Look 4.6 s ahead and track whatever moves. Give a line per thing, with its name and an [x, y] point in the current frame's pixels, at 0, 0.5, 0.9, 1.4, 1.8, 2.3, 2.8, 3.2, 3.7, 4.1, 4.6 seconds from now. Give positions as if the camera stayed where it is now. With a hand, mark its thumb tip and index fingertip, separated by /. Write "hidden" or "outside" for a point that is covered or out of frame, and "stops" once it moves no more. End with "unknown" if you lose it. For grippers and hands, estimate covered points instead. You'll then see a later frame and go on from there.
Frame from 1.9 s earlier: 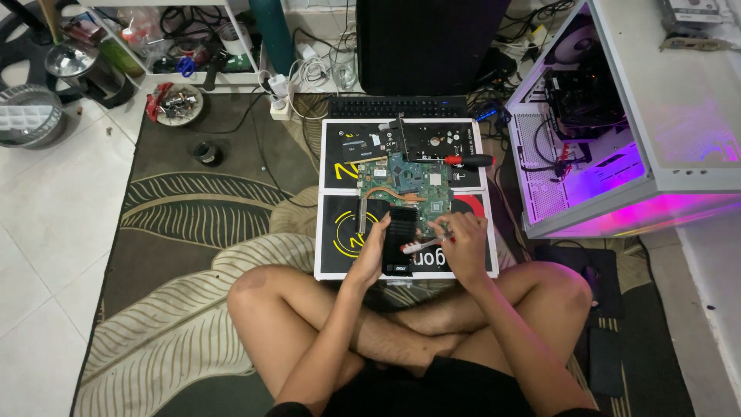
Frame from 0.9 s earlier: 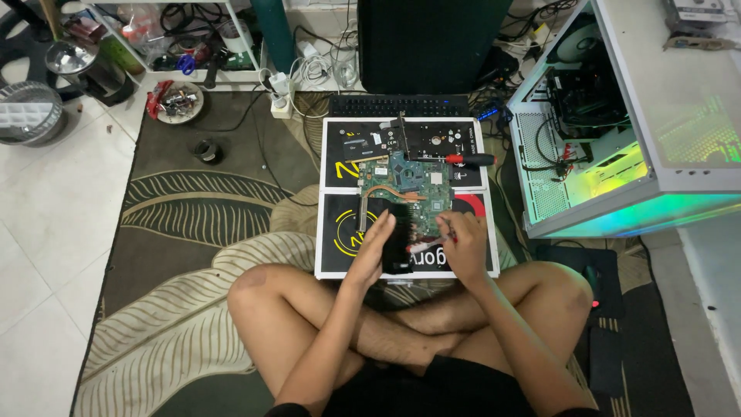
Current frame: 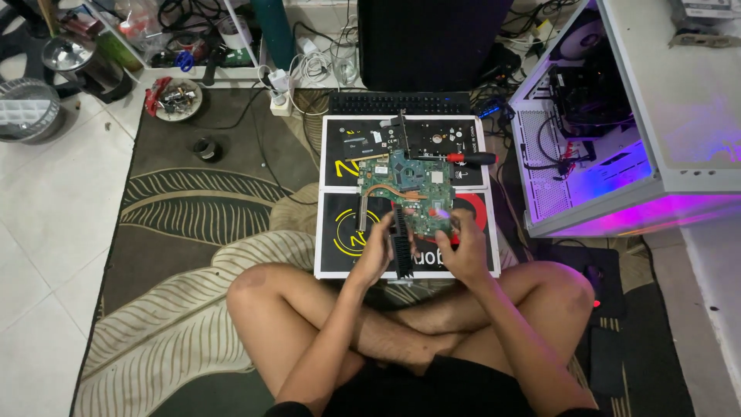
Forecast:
red and white toothbrush: [452, 225] [419, 263] [439, 244] [438, 243] [446, 232] [451, 231] [438, 252] [425, 277] [428, 273] [440, 247] [427, 262]
left hand: [385, 212]/[409, 208] [403, 219]/[415, 213] [395, 217]/[400, 213] [405, 217]/[419, 206] [401, 214]/[418, 206] [398, 209]/[415, 205] [395, 212]/[412, 208] [391, 209]/[407, 206] [389, 212]/[416, 208] [402, 213]/[414, 208] [399, 214]/[413, 206]
right hand: [436, 232]/[448, 218] [401, 276]/[432, 258] [429, 248]/[449, 249] [424, 245]/[448, 251] [431, 232]/[458, 234] [438, 232]/[462, 232] [425, 253]/[445, 249] [403, 287]/[430, 273] [407, 281]/[435, 264] [431, 250]/[449, 244] [409, 265]/[438, 261]

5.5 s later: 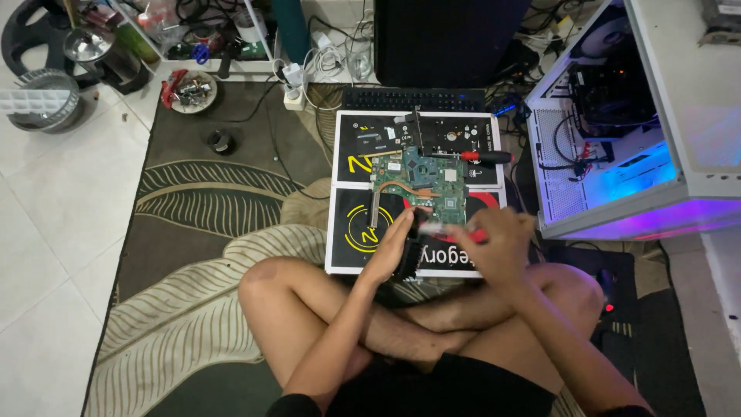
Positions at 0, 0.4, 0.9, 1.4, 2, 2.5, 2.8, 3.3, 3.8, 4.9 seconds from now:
red and white toothbrush: [460, 233] [436, 268] [447, 245] [466, 232] [460, 241] [462, 232] [463, 222] [440, 273] [441, 265] [462, 235]
right hand: [446, 231]/[472, 230] [416, 269]/[442, 260] [434, 245]/[456, 243] [447, 230]/[477, 231] [446, 238]/[471, 240] [446, 228]/[473, 226] [452, 218]/[475, 222] [416, 275]/[445, 266] [421, 273]/[454, 260] [445, 236]/[477, 235]

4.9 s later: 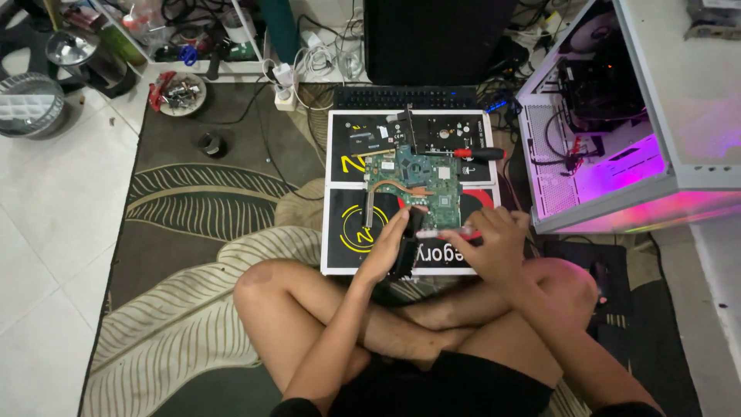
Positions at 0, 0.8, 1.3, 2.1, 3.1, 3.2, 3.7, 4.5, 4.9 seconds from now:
red and white toothbrush: [455, 234] [445, 243] [438, 258] [441, 272] [456, 234] [447, 243] [466, 215] [460, 229] [456, 233]
right hand: [438, 235]/[470, 233] [429, 243]/[457, 239] [423, 261]/[447, 257] [428, 277]/[451, 263] [443, 232]/[469, 234] [437, 240]/[458, 245] [455, 218]/[481, 217] [444, 226]/[465, 227] [441, 228]/[453, 230]

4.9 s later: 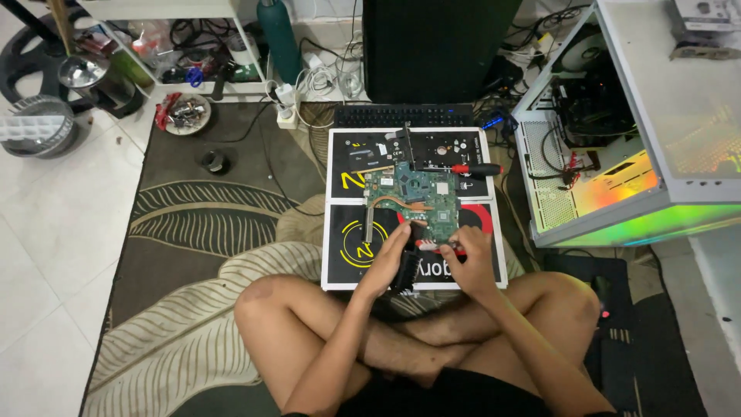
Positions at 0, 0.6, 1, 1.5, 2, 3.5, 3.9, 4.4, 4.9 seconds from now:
red and white toothbrush: [450, 249] [445, 251] [444, 252] [446, 252] [446, 252] [421, 298] [444, 261] [450, 248] [439, 260]
right hand: [436, 244]/[448, 246] [433, 248]/[445, 248] [431, 247]/[444, 250] [433, 248]/[445, 251] [435, 248]/[447, 250] [409, 302]/[434, 292] [431, 264]/[457, 263] [440, 248]/[462, 249] [435, 264]/[450, 263]

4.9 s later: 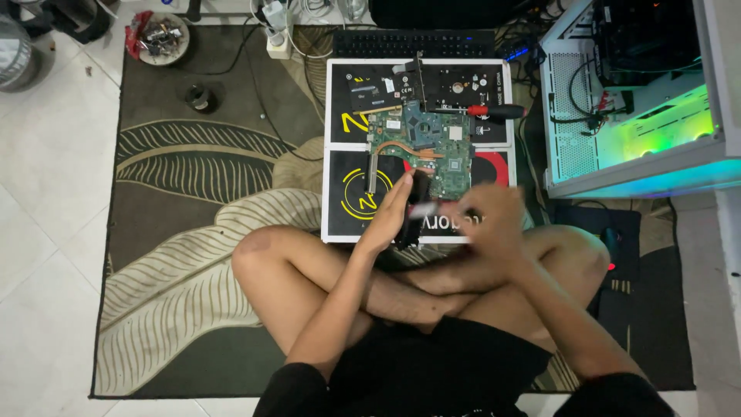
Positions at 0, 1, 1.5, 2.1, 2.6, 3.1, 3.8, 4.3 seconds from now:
red and white toothbrush: [449, 210] [454, 207] [464, 198] [469, 192] [452, 208] [450, 208] [438, 211] [451, 203]
left hand: [405, 180]/[419, 172] [409, 164]/[418, 171] [402, 176]/[428, 190] [404, 177]/[430, 191] [417, 170]/[424, 169] [413, 176]/[418, 175] [375, 175]/[419, 169] [375, 175]/[432, 167]
right hand: [444, 214]/[461, 213] [443, 207]/[469, 207] [448, 192]/[478, 194] [447, 192]/[485, 186] [435, 214]/[463, 210] [437, 206]/[461, 203] [418, 212]/[453, 205] [431, 201]/[469, 199]

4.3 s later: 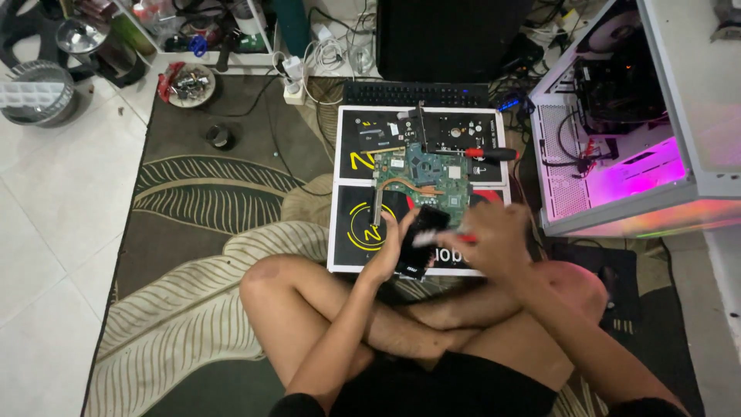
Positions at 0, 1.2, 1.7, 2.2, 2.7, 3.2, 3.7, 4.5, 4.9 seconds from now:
red and white toothbrush: [453, 237] [465, 233] [469, 224] [483, 222] [491, 220] [439, 271] [445, 265] [448, 248] [446, 270]
left hand: [382, 210]/[434, 204] [382, 209]/[431, 205] [440, 229]/[429, 199] [446, 246]/[436, 219] [439, 247]/[438, 224] [433, 254]/[434, 226] stops
right hand: [434, 236]/[469, 234] [449, 232]/[475, 234] [458, 221]/[466, 223] [463, 224]/[482, 212] [486, 217]/[484, 205] [440, 286]/[436, 278] [444, 280]/[442, 273] [451, 266]/[449, 261] [445, 283]/[444, 280]

